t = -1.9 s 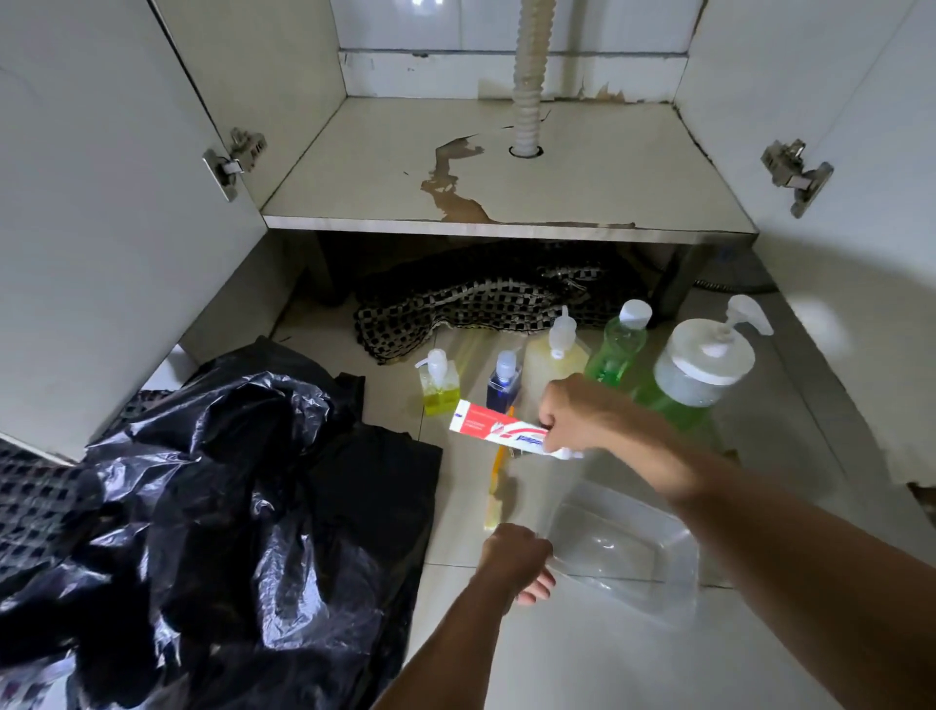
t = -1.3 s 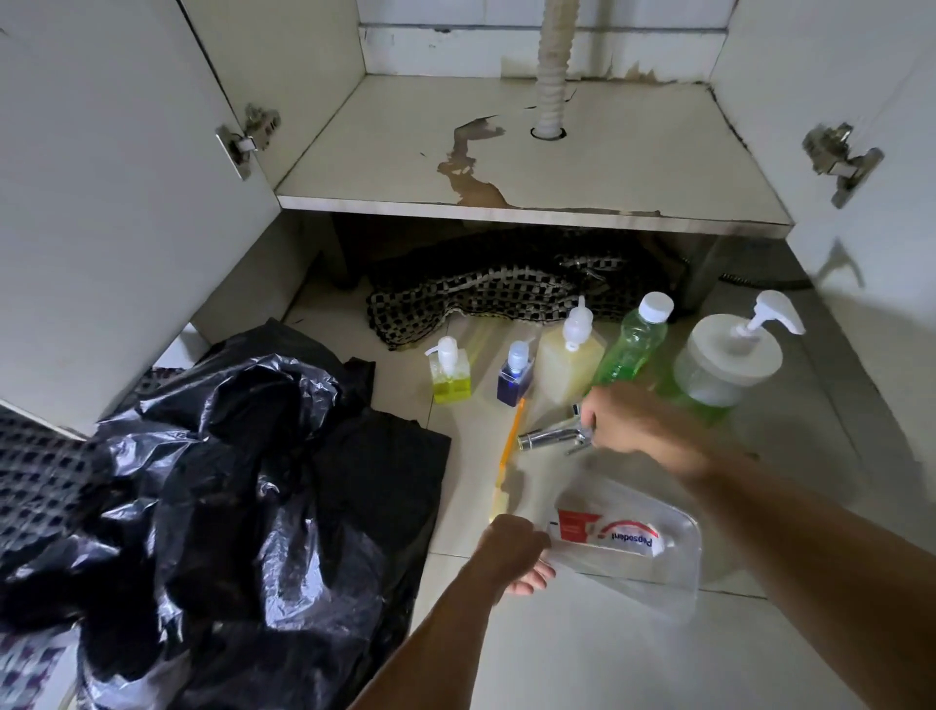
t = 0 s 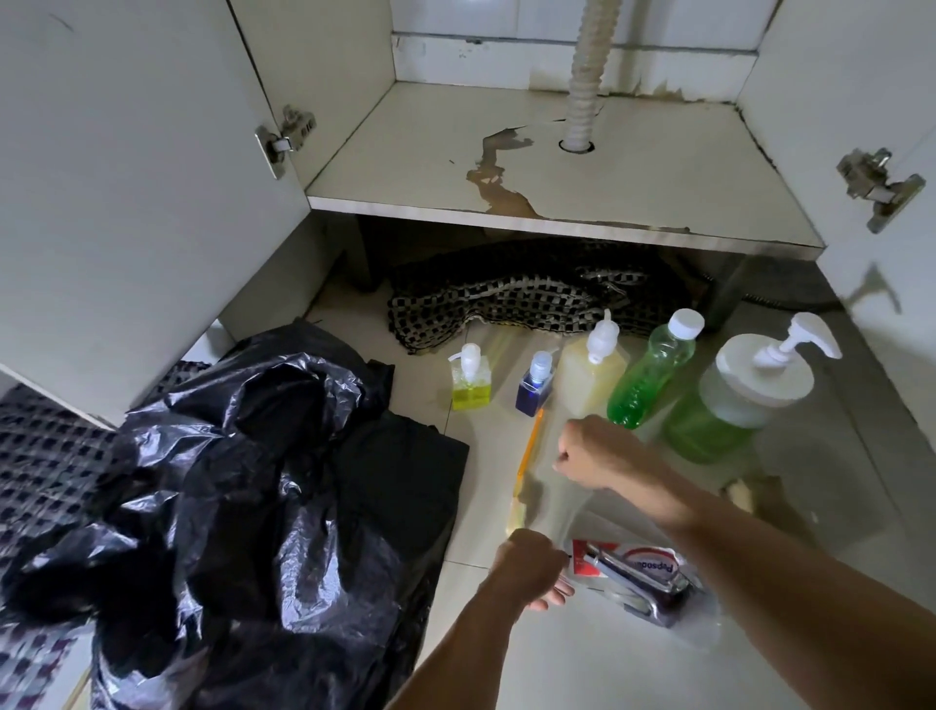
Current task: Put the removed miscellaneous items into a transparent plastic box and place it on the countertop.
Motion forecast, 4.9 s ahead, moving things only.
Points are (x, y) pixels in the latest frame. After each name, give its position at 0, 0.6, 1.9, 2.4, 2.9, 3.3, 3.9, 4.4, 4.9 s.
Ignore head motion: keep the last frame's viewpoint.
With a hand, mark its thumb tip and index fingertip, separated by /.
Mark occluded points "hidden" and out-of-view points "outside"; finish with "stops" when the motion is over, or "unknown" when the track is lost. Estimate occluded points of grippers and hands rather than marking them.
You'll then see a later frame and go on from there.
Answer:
red and white toothpaste tube: (632, 559) (632, 559) (621, 549) (626, 479) hidden hidden hidden outside outside
chrome sprayer head: (636, 584) (636, 584) (623, 563) (625, 512) hidden hidden hidden outside outside
orange-handled brush: (526, 466) (550, 454) (654, 546) (678, 508) hidden hidden hidden hidden hidden
transparent plastic box: (641, 578) (631, 573) (632, 551) (633, 494) hidden hidden hidden outside outside
left hand: (564, 559)/(565, 571) (562, 564)/(564, 570) (553, 521)/(547, 522) (577, 519)/(573, 490) unknown
right hand: (565, 455)/(578, 458) (543, 449)/(557, 460) (669, 515)/(680, 514) (720, 507)/(709, 528) unknown

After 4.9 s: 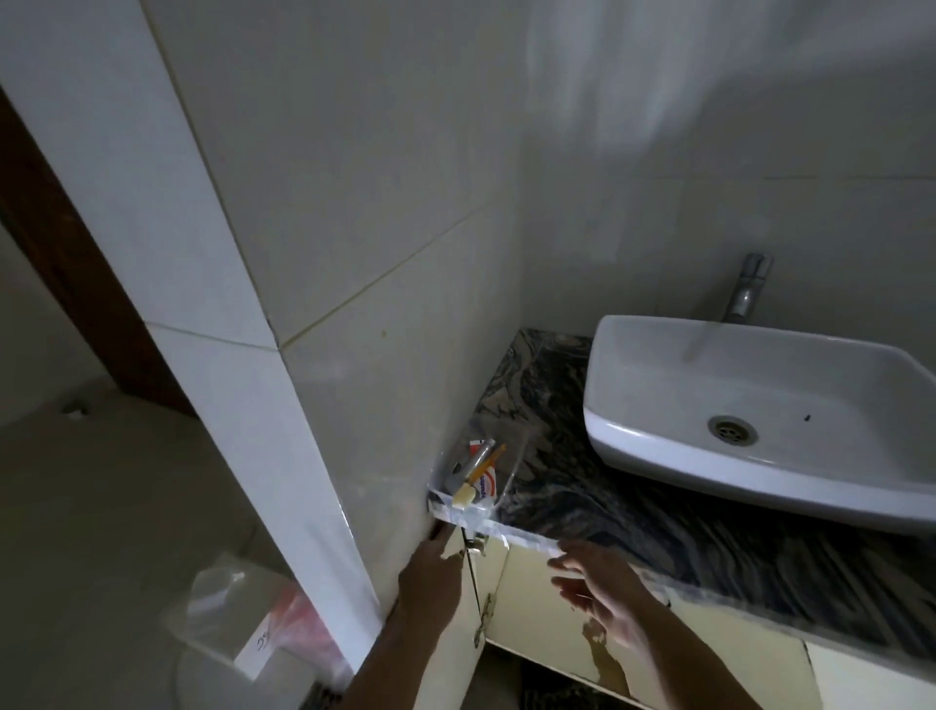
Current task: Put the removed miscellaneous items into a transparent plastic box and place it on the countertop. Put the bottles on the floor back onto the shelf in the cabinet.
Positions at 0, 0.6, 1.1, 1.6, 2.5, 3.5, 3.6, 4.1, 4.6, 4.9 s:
large pump bottle of green liquid: outside outside outside outside outside (789, 661) (791, 651) (800, 650) (804, 662) (804, 662)
left hand: (457, 551)/(453, 551) outside outside outside outside (767, 688)/(772, 650) (770, 681)/(772, 641) (769, 670)/(781, 637) outside outside
right hand: (561, 560)/(554, 554) outside outside outside outside (783, 657)/(811, 638) (787, 648)/(814, 632) (806, 644)/(829, 632) outside outside

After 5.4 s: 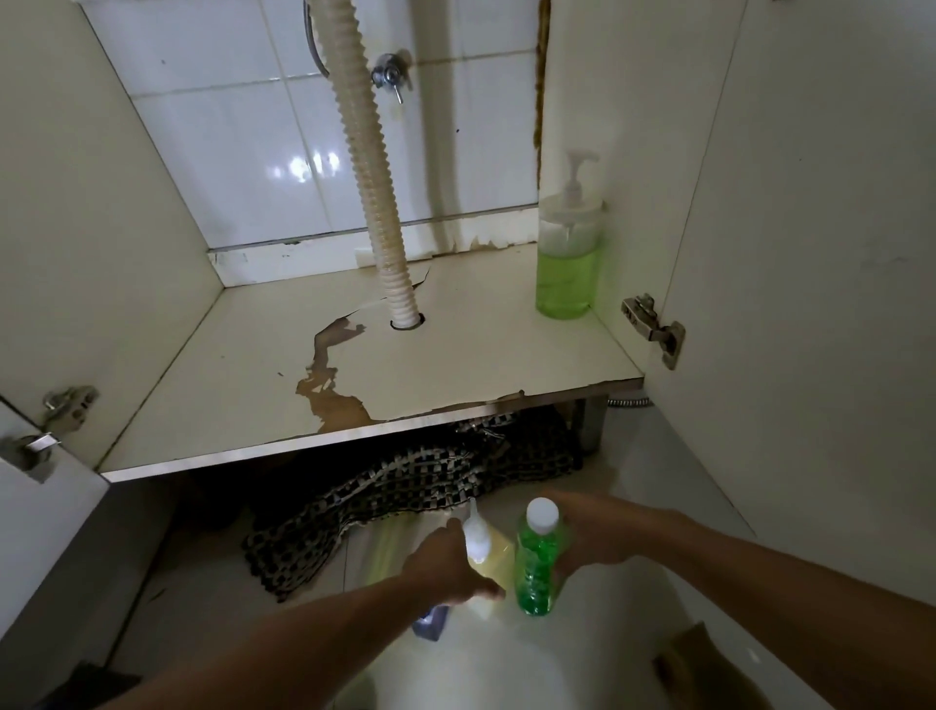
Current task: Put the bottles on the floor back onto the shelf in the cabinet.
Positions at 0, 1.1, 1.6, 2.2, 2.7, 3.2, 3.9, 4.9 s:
green dish soap bottle: (537, 559) (535, 289) (518, 262) (515, 256) stops
cream soap pump bottle: (487, 559) (462, 330) (472, 297) (474, 285) stops
small blue pump bottle: (430, 621) (430, 621) (430, 621) (430, 621) (430, 621) (422, 613) (512, 535) (444, 328)
small yellow pump bottle: (347, 627) (347, 627) (347, 627) (347, 627) (347, 627) (353, 625) (417, 520) (402, 330)
left hand: (507, 595)/(461, 531) (469, 331)/(441, 287) (482, 311)/(441, 266) (484, 301)/(441, 256) (451, 392)/(451, 386) (350, 653)/(345, 588) (411, 517)/(418, 483) (402, 312)/(387, 280)
right hand: (550, 584)/(523, 518) (509, 242)/(538, 218) (493, 224)/(526, 212) (494, 235)/(532, 207) (504, 382)/(499, 378) (422, 603)/(405, 586) (490, 499)/(509, 499) (425, 292)/(428, 284)

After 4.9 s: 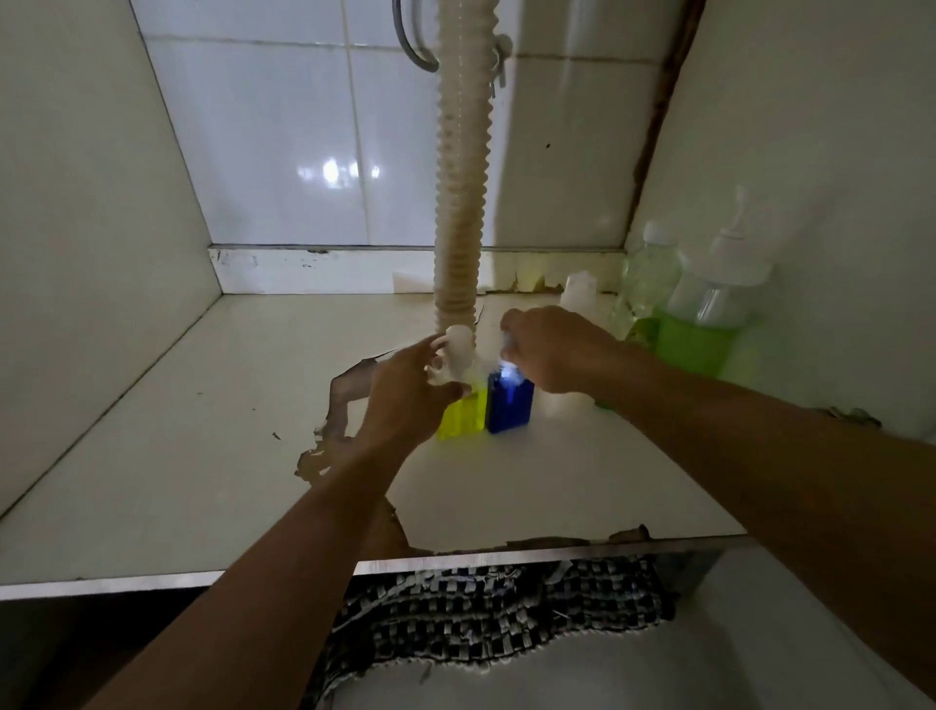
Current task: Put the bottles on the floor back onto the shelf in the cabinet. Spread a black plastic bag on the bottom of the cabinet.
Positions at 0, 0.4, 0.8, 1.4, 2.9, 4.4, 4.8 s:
small yellow pump bottle: (461, 398) (457, 381) stops
brown sponge: outside outside outside outside (698, 461) (688, 457) (688, 457)
left hand: (471, 377)/(453, 325) (467, 373)/(446, 321) (474, 421)/(431, 354) (706, 570)/(667, 514) (605, 603)/(600, 532) unknown
right hand: (507, 351)/(510, 339) (512, 333)/(510, 323) (520, 350)/(517, 326) outside (726, 502)/(687, 435) unknown

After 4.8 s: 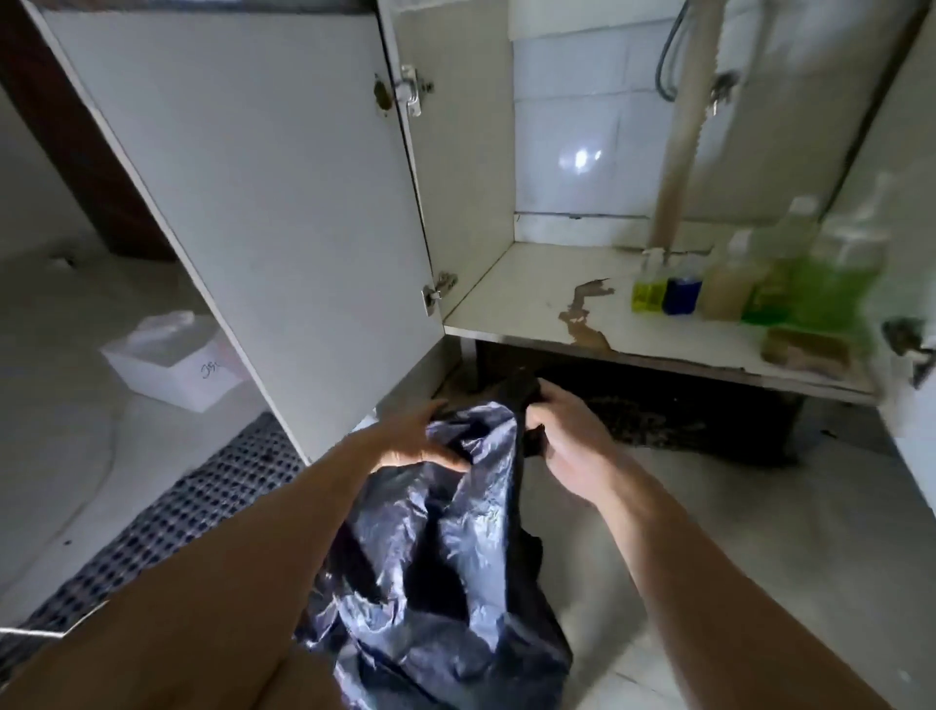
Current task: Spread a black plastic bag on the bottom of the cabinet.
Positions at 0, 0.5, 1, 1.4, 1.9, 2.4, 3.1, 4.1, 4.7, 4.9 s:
black plastic bag: (446, 549) (628, 487) (671, 514) (578, 509) (605, 510) (560, 505) (641, 481) (739, 467) (673, 591) (687, 626)
left hand: (472, 473)/(459, 413) (660, 430)/(655, 398) (721, 475)/(779, 447) (627, 473)/(680, 443) (513, 414)/(532, 402) (524, 412)/(533, 426) (498, 376)/(512, 361) (584, 465)/(594, 441) (551, 681)/(581, 642) outside/(579, 683)
right hand: (523, 430)/(502, 406) (935, 483)/(898, 461) (823, 494)/(768, 385) (687, 467)/(644, 433) (794, 409)/(801, 363) (608, 478)/(615, 378) (796, 403)/(826, 416) (918, 553)/(896, 538) outside outside

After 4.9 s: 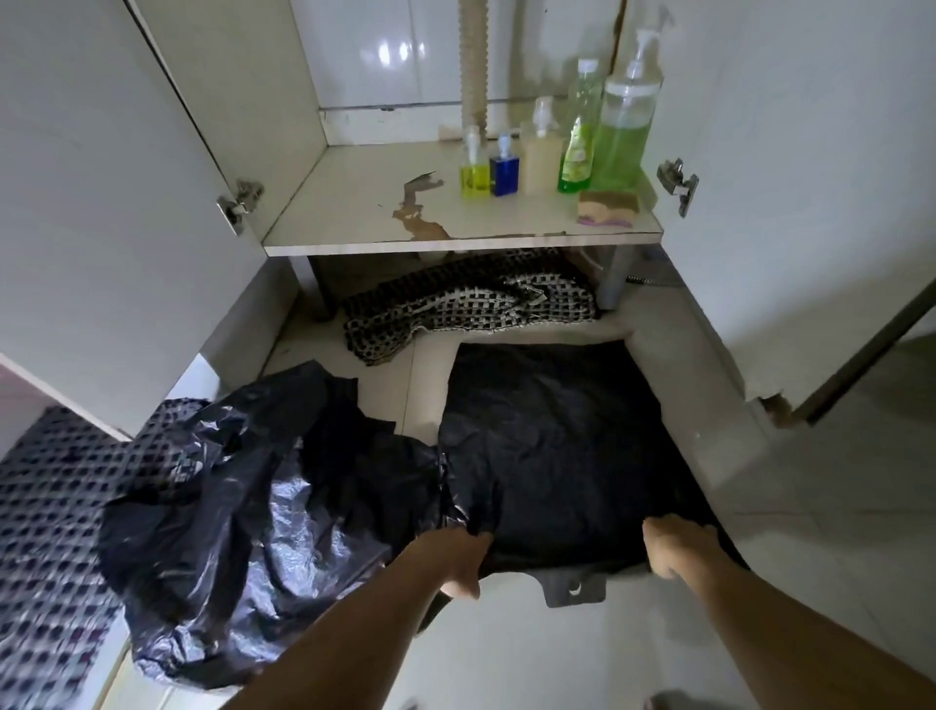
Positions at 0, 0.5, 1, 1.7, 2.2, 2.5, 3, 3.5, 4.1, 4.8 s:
black plastic bag: (556, 454) (531, 456) (531, 456) (531, 456) (531, 456) (531, 456) (531, 456) (531, 456) (531, 456) hidden
black plastic bag: (271, 520) (271, 520) (222, 513) (71, 499) hidden hidden hidden hidden (159, 116) (317, 181)
left hand: (467, 586)/(481, 534) (370, 365)/(366, 330) (267, 442)/(236, 398) (247, 348)/(245, 351) (342, 208)/(303, 193) (408, 173)/(366, 73) (421, 224)/(432, 224) (395, 172)/(384, 162) (405, 246)/(391, 173) (428, 202)/(430, 216)
right hand: (672, 546)/(655, 536) (436, 383)/(426, 360) (312, 515)/(336, 502) (288, 458)/(296, 459) (407, 164)/(430, 153) (432, 66)/(412, 44) (541, 30)/(509, 17) (562, 48)/outside (551, 50)/(529, 9) (556, 129)/(547, 18)

